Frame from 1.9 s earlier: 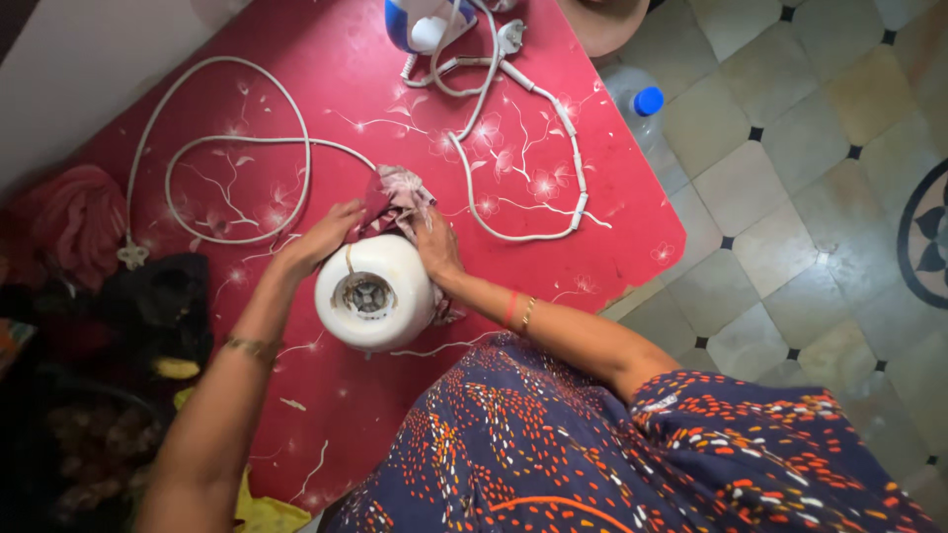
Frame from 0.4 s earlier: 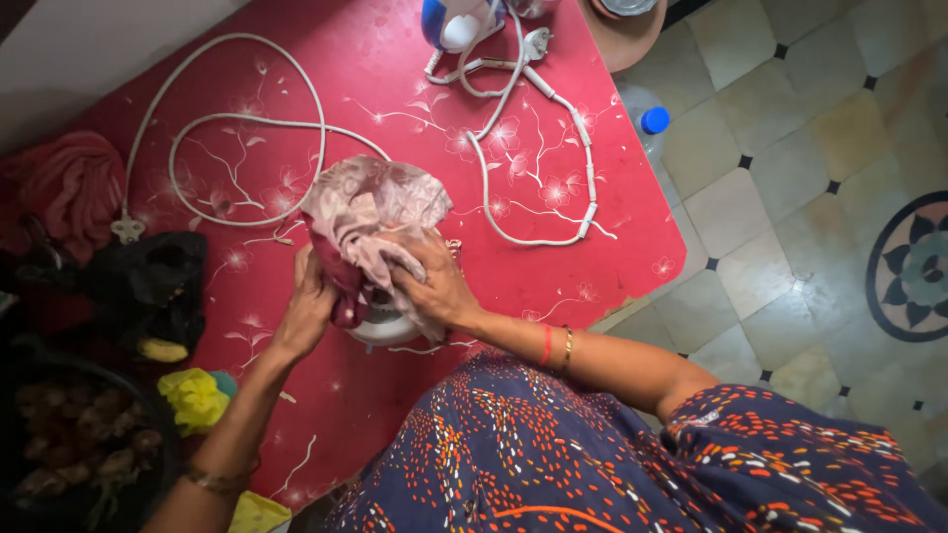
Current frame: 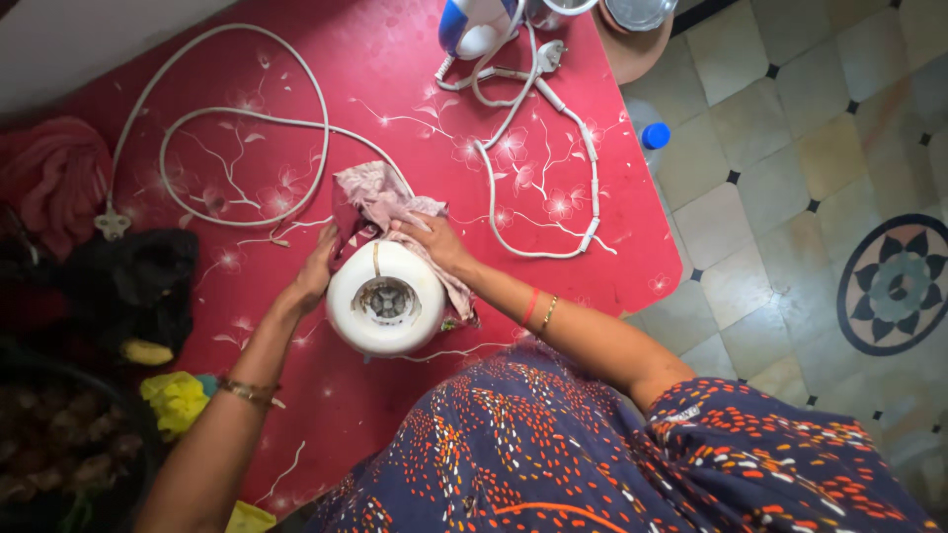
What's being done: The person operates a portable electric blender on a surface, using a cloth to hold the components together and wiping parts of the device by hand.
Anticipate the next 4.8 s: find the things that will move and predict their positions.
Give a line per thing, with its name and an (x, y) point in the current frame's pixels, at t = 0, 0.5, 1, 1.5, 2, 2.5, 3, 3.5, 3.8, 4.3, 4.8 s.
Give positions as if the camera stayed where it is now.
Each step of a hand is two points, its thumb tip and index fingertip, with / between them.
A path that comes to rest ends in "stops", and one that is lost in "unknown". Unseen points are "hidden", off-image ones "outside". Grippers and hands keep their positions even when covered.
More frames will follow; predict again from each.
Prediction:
pink and maroon cloth: (376, 204) (363, 208) (314, 253) (345, 219) (361, 230) (352, 245) (361, 208) (379, 191) (351, 204) (322, 296) (311, 194)
white blender base: (385, 298) (383, 296) (394, 289) (405, 280) (393, 298) (395, 288) (394, 283) (400, 279) (397, 281) (395, 284) (383, 246)
left hand: (334, 230)/(337, 215) (324, 238)/(332, 228) (332, 306)/(319, 289) (336, 264)/(335, 246) (358, 286)/(322, 253) (377, 288)/(317, 273) (349, 232)/(334, 217) (369, 223)/(364, 197) (340, 227)/(363, 216) (349, 327)/(324, 312) (318, 236)/(291, 216)
right hand: (398, 226)/(396, 215) (389, 227)/(386, 216) (338, 248)/(328, 240) (370, 210)/(364, 211) (389, 252)/(382, 222) (382, 259)/(380, 219) (377, 189)/(388, 190) (406, 176)/(406, 172) (370, 197)/(366, 184) (320, 269)/(316, 254) (376, 172)/(374, 186)

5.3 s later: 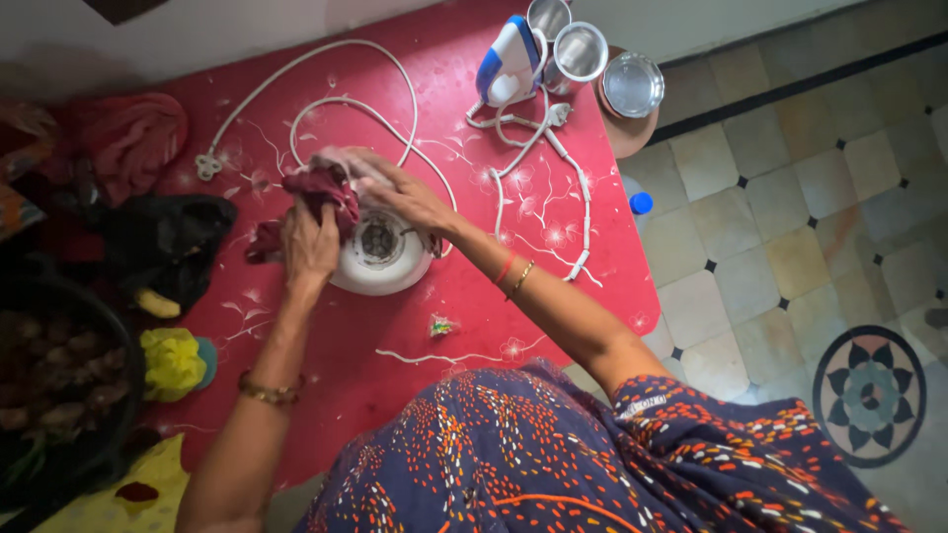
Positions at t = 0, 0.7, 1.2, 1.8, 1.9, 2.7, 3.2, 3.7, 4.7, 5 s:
pink and maroon cloth: (321, 195) (308, 201) (319, 196) (341, 181) (344, 182) (323, 204) (298, 233) (317, 184) (320, 184) (332, 181)
left hand: (327, 205)/(310, 193) (315, 230)/(285, 214) (321, 216)/(313, 205) (347, 201)/(319, 185) (339, 198)/(327, 187) (319, 240)/(310, 221) (302, 258)/(301, 242) (313, 195)/(298, 180) (314, 217)/(300, 182) (303, 189)/(307, 190)
right hand: (373, 180)/(365, 147) (350, 180)/(340, 172) (361, 196)/(350, 188) (375, 187)/(373, 182) (379, 185)/(372, 189) (355, 207)/(349, 197) (332, 218)/(329, 217) (372, 184)/(365, 190) (353, 193)/(346, 188) (381, 186)/(371, 185)

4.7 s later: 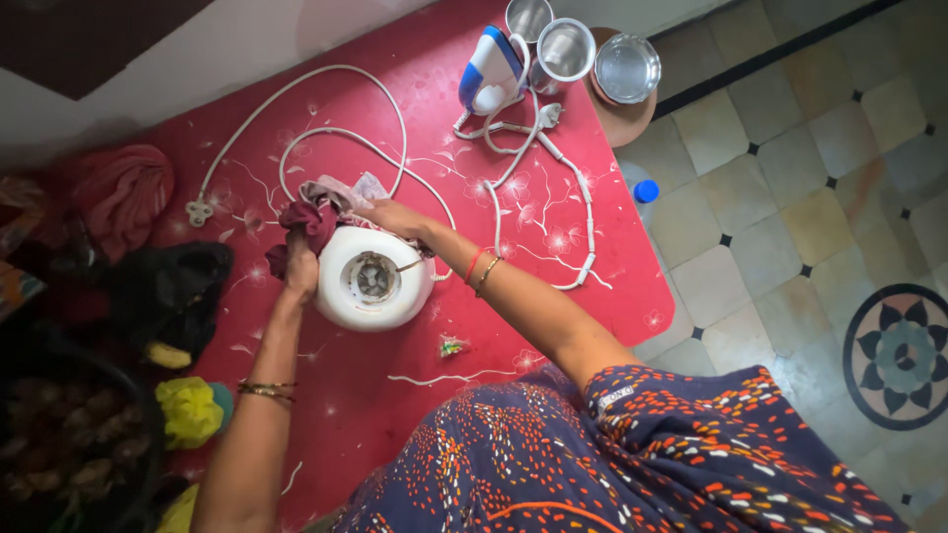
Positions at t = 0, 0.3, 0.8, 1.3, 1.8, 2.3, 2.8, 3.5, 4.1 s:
pink and maroon cloth: (321, 212) (334, 207) (379, 196) (515, 159) (568, 150) (593, 197) (636, 230) (503, 244) (491, 255)
white blender base: (372, 277) (375, 274) (393, 280) (359, 296) stops
blue and white clothes iron: (490, 73) (490, 73) (490, 73) (490, 73) (509, 57) (497, 193) (530, 226) (481, 271) (484, 282)
left hand: (319, 244)/(303, 212) (306, 218)/(311, 219) (376, 210)/(365, 204) (483, 129)/(483, 136) (502, 83)/(488, 63) (520, 186)/(500, 188) (550, 222)/(539, 215) (490, 250)/(461, 218) (494, 247)/(477, 228)
right hand: (354, 218)/(347, 213) (382, 208)/(372, 207) (412, 210)/(409, 192) (531, 155)/(541, 128) (589, 156)/(602, 121) (607, 202)/(649, 162) (646, 230)/(696, 200) (496, 272)/(479, 237) (489, 265)/(476, 232)

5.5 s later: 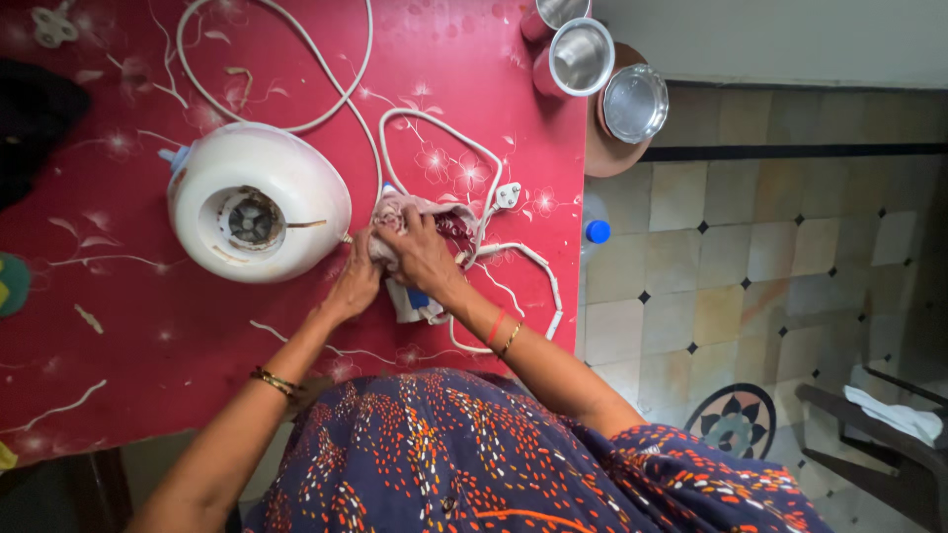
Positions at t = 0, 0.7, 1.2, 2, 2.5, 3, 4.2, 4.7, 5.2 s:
pink and maroon cloth: (424, 231) (405, 197) (417, 244) (412, 232) (444, 265) (444, 223) (446, 218) (422, 208) (374, 235)
blue and white clothes iron: (409, 264) (413, 263) (400, 258) (409, 258) (406, 248) (400, 247) (397, 271) (393, 288) (380, 296)
left hand: (375, 266)/(373, 226) (395, 199)/(384, 176) (403, 270)/(385, 260) (421, 197)/(405, 197) (424, 273)/(435, 240) (420, 246)/(419, 239) (416, 220)/(417, 212) (398, 238)/(403, 209) (367, 261)/(371, 242)
right hand: (399, 269)/(377, 228) (398, 213)/(402, 182) (392, 290)/(399, 236) (411, 236)/(423, 229) (452, 287)/(446, 244) (444, 270)/(434, 235) (425, 261)/(433, 221) (422, 238)/(416, 206) (379, 267)/(376, 236)

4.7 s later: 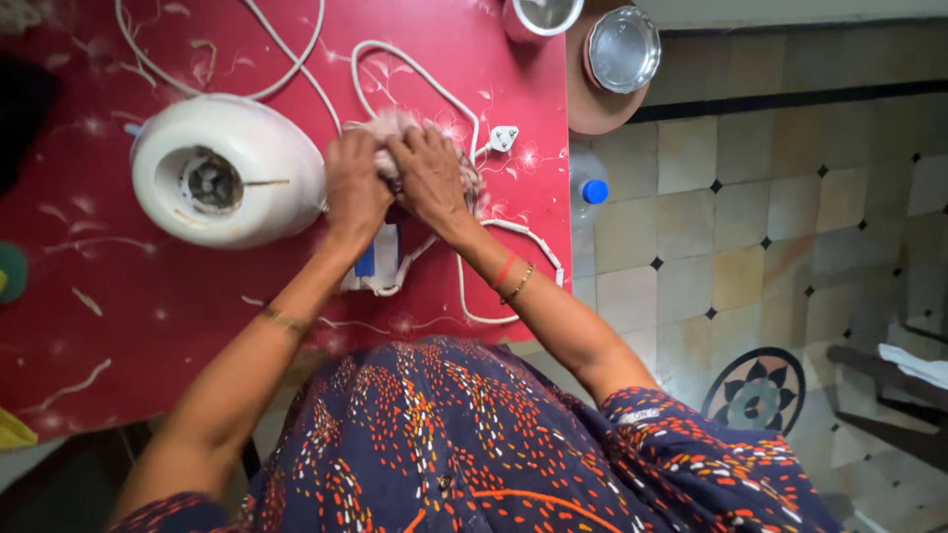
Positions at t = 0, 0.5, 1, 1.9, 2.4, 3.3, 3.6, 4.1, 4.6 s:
pink and maroon cloth: (397, 148) (352, 184) (356, 209) (382, 226) (366, 181) (367, 176) (363, 169) (393, 172) (383, 198)
blue and white clothes iron: (373, 234) (363, 247) (382, 259) (419, 275) (441, 263) (413, 240) (402, 234) (391, 227) (391, 222)
left hand: (374, 180)/(377, 148) (347, 213)/(350, 192) (358, 262)/(340, 234) (402, 269)/(381, 235) (378, 224)/(358, 192) (392, 194)/(397, 188) (391, 196)/(399, 173) (389, 171)/(405, 155) (392, 239)/(375, 161)
right hand: (400, 182)/(391, 148) (359, 216)/(354, 185) (378, 223)/(354, 184) (427, 235)/(413, 198) (416, 184)/(407, 150) (396, 229)/(416, 192) (386, 222)/(398, 186) (399, 200)/(410, 185) (398, 234)/(373, 158)

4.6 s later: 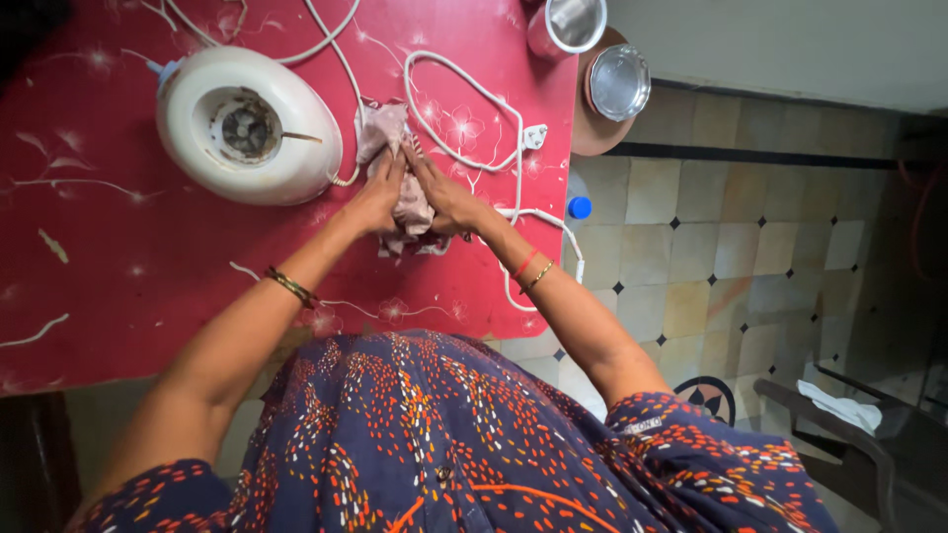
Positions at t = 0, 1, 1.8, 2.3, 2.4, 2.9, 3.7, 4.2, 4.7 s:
pink and maroon cloth: (404, 185) (403, 184) (403, 140) (393, 188) (391, 178) (388, 165) (385, 129) (395, 129) (375, 122)
blue and white clothes iron: (409, 210) (409, 206) (391, 192) (399, 185) (397, 178) (403, 172) (403, 188) (451, 162) (433, 166)
left hand: (402, 228)/(399, 147) (398, 218)/(392, 141) (389, 133)/(395, 114) (397, 215)/(383, 182) (393, 209)/(384, 180) (397, 198)/(386, 190) (400, 155)/(402, 150) (396, 144)/(411, 154) (369, 140)/(383, 141)
right hand: (416, 223)/(407, 143) (421, 226)/(405, 142) (416, 138)/(402, 114) (383, 208)/(411, 169) (386, 197)/(412, 165) (395, 192)/(409, 174) (395, 140)/(402, 131) (403, 144)/(427, 119) (380, 148)/(392, 113)

